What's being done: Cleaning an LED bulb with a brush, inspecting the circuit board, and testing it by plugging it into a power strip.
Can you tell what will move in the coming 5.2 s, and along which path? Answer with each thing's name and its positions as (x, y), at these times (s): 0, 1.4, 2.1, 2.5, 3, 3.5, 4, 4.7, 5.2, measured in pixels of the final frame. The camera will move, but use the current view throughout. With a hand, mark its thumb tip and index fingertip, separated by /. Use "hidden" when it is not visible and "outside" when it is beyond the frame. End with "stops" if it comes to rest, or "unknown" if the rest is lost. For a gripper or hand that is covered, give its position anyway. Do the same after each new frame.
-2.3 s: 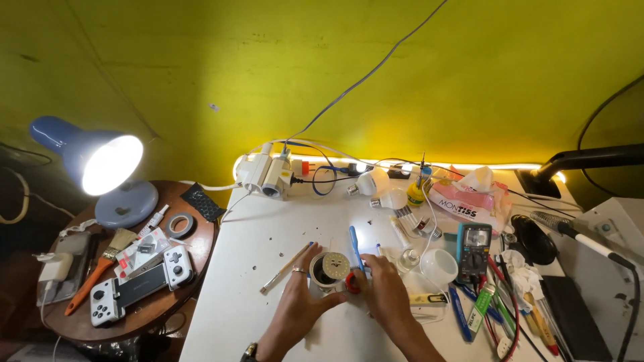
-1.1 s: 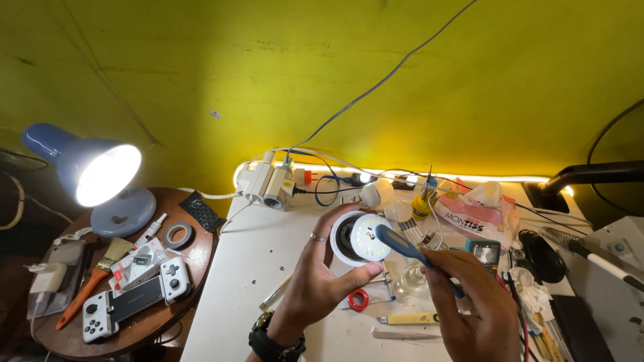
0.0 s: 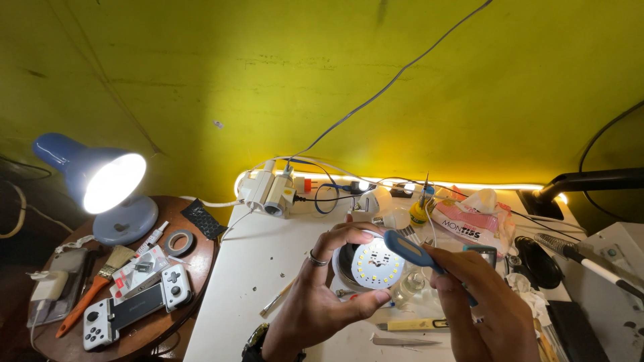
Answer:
opened LED bulb with round circuit board: (373, 263) (370, 266) (372, 265) (372, 265) (371, 266) (371, 266) (369, 266) (347, 298) (347, 303)
blue USB stick light: (425, 259) (426, 268) (420, 278) (424, 278) (427, 278) (430, 277) (432, 270) outside outside
left hand: (385, 295)/(369, 242) (386, 298)/(362, 246) (387, 293)/(367, 244) (390, 297)/(367, 244) (390, 296)/(363, 249) (391, 296)/(363, 249) (386, 301)/(353, 248) (362, 319)/(339, 288) (370, 335)/(340, 275)
right hand: (443, 278)/(428, 251) (445, 289)/(431, 263) (433, 292)/(427, 267) (434, 291)/(427, 268) (438, 290)/(430, 267) (440, 293)/(431, 268) (446, 293)/(440, 267) (359, 321)/(366, 289) (346, 320)/(359, 290)

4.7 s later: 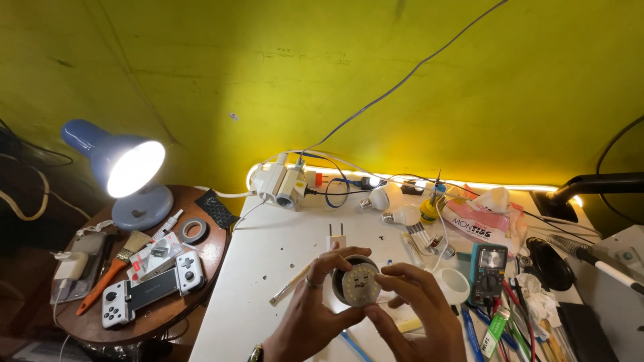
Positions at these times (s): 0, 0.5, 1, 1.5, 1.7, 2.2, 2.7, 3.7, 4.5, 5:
opened LED bulb with round circuit board: (359, 284) (359, 288) (362, 295) (364, 281) (365, 278) (362, 272) (357, 280) (361, 289) (356, 299) (358, 294)
left hand: (373, 304)/(351, 273) (380, 320)/(353, 260) (371, 324)/(363, 261) (356, 286)/(361, 256) (356, 282)/(366, 255) (355, 276)/(356, 251) (353, 287)/(358, 261) (355, 298)/(360, 267) (361, 304)/(359, 271) (361, 300)/(363, 274)
right hand: (370, 307)/(377, 277) (357, 305)/(370, 277) (371, 300)/(369, 285) (370, 280)/(370, 265) (372, 277)/(375, 262) (367, 276)/(371, 258) (361, 285)/(365, 268) (371, 296)/(367, 274) (363, 300)/(362, 281) (369, 291)/(361, 272)

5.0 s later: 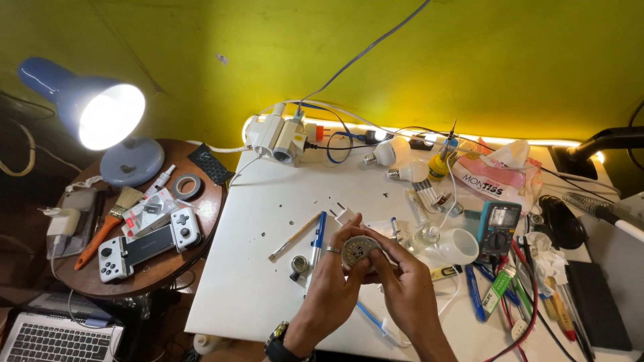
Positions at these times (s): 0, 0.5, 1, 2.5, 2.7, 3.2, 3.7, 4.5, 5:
opened LED bulb with round circuit board: (360, 254) (360, 250) (366, 235) (373, 225) (370, 228) (361, 231) (330, 220) (410, 253) (418, 276)
metal tweezers: (389, 290) (389, 290) (389, 290) (389, 290) (389, 290) (389, 290) (388, 286) (403, 301) (481, 279)
left hand: (363, 260)/(366, 234) (367, 240)/(358, 226) (366, 230)/(362, 222) (377, 248)/(365, 199) (370, 247)/(368, 209) (367, 248)/(362, 214) (342, 242)/(334, 203) (407, 280)/(413, 224) (418, 303)/(426, 255)
right hand: (372, 251)/(364, 231) (373, 244)/(370, 220) (372, 229)/(363, 205) (389, 225)/(378, 218) (382, 241)/(381, 214) (384, 229)/(376, 217) (387, 290)/(383, 275) (409, 303)/(404, 294) (492, 281)/(492, 285)

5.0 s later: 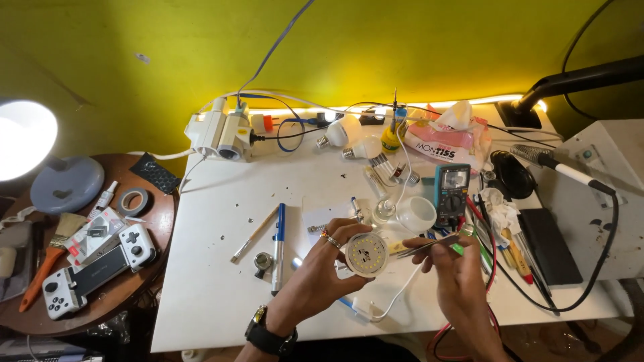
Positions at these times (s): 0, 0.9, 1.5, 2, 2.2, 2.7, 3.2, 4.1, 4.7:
opened LED bulb with round circuit board: (366, 253) (341, 248) (333, 249) (335, 252) (330, 253) (313, 238) (326, 239) (321, 241) (324, 246)
metal tweezers: (427, 244) (420, 228) (415, 230) (405, 214) (396, 214) (382, 250) (362, 255) (327, 264) (350, 262)
left hand: (370, 280)/(371, 231) (346, 272)/(348, 220) (334, 275)/(340, 220) (337, 279)/(342, 221) (339, 277)/(332, 234) (306, 239)/(311, 253) (312, 248)/(320, 205) (307, 252)/(314, 213) (305, 252)/(322, 218)
right hand: (438, 244)/(441, 247) (420, 232)/(429, 210) (417, 234)/(426, 217) (410, 213)/(408, 201) (405, 212)/(403, 203) (360, 254)/(358, 247) (327, 262)/(331, 229) (328, 263)/(328, 233) (333, 260)/(349, 222)

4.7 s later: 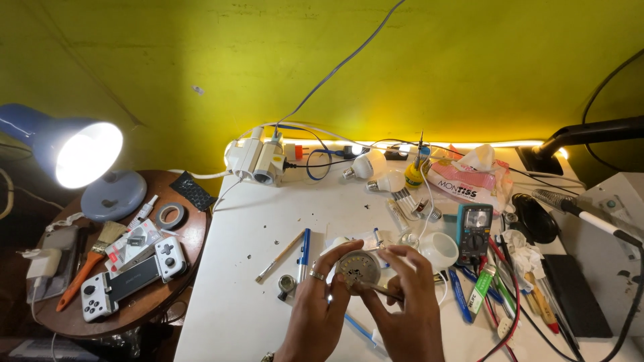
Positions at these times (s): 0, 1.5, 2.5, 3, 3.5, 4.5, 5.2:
opened LED bulb with round circuit board: (357, 271) (347, 280) (362, 278) (364, 290) (347, 269) (358, 274) (362, 276)
metal tweezers: (380, 290) (380, 292) (391, 263) (400, 283) (411, 307) (446, 267) (434, 260)
left hand: (341, 276)/(358, 245) (363, 291)/(365, 269) (354, 265)/(352, 267) (369, 276)/(386, 276) (342, 264)/(351, 238) (350, 303)/(362, 244) (368, 309)/(367, 256)
right hand: (363, 287)/(381, 251) (363, 292)/(356, 287) (385, 253)/(373, 247) (401, 262)/(378, 261) (434, 266)/(396, 271) (443, 253)/(440, 264) (437, 240)/(433, 246)

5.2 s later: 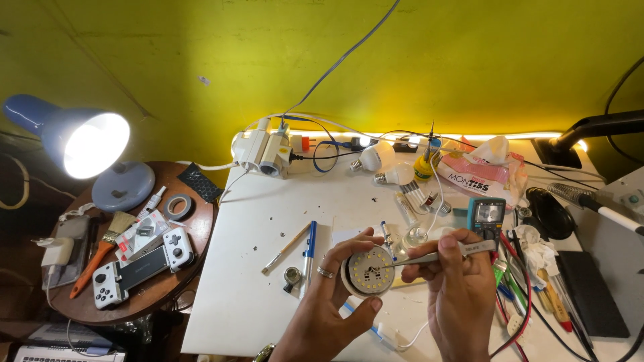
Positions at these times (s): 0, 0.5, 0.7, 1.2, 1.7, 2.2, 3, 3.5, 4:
opened LED bulb with round circuit board: (368, 270) (367, 272) (368, 272) (370, 272) (369, 272) (366, 275) (376, 276) (379, 277) (389, 282)
metal tweezers: (444, 255) (442, 263) (445, 266) (447, 264) (444, 266) (467, 280) (418, 271) (413, 266) (413, 263)
left hand: (374, 305)/(374, 250) (371, 304)/(371, 249) (371, 305)/(371, 248) (365, 300)/(375, 247) (381, 291)/(377, 248) (377, 285)/(379, 255) (363, 268)/(386, 235) (362, 280)/(386, 231) (371, 284)/(400, 244)
right hand: (448, 235)/(443, 241) (453, 243)/(449, 248) (456, 245)/(450, 252) (456, 244)/(450, 250) (452, 245)/(447, 251) (478, 261)/(469, 258) (392, 270)/(394, 258) (382, 275)/(394, 253) (378, 275)/(389, 245)

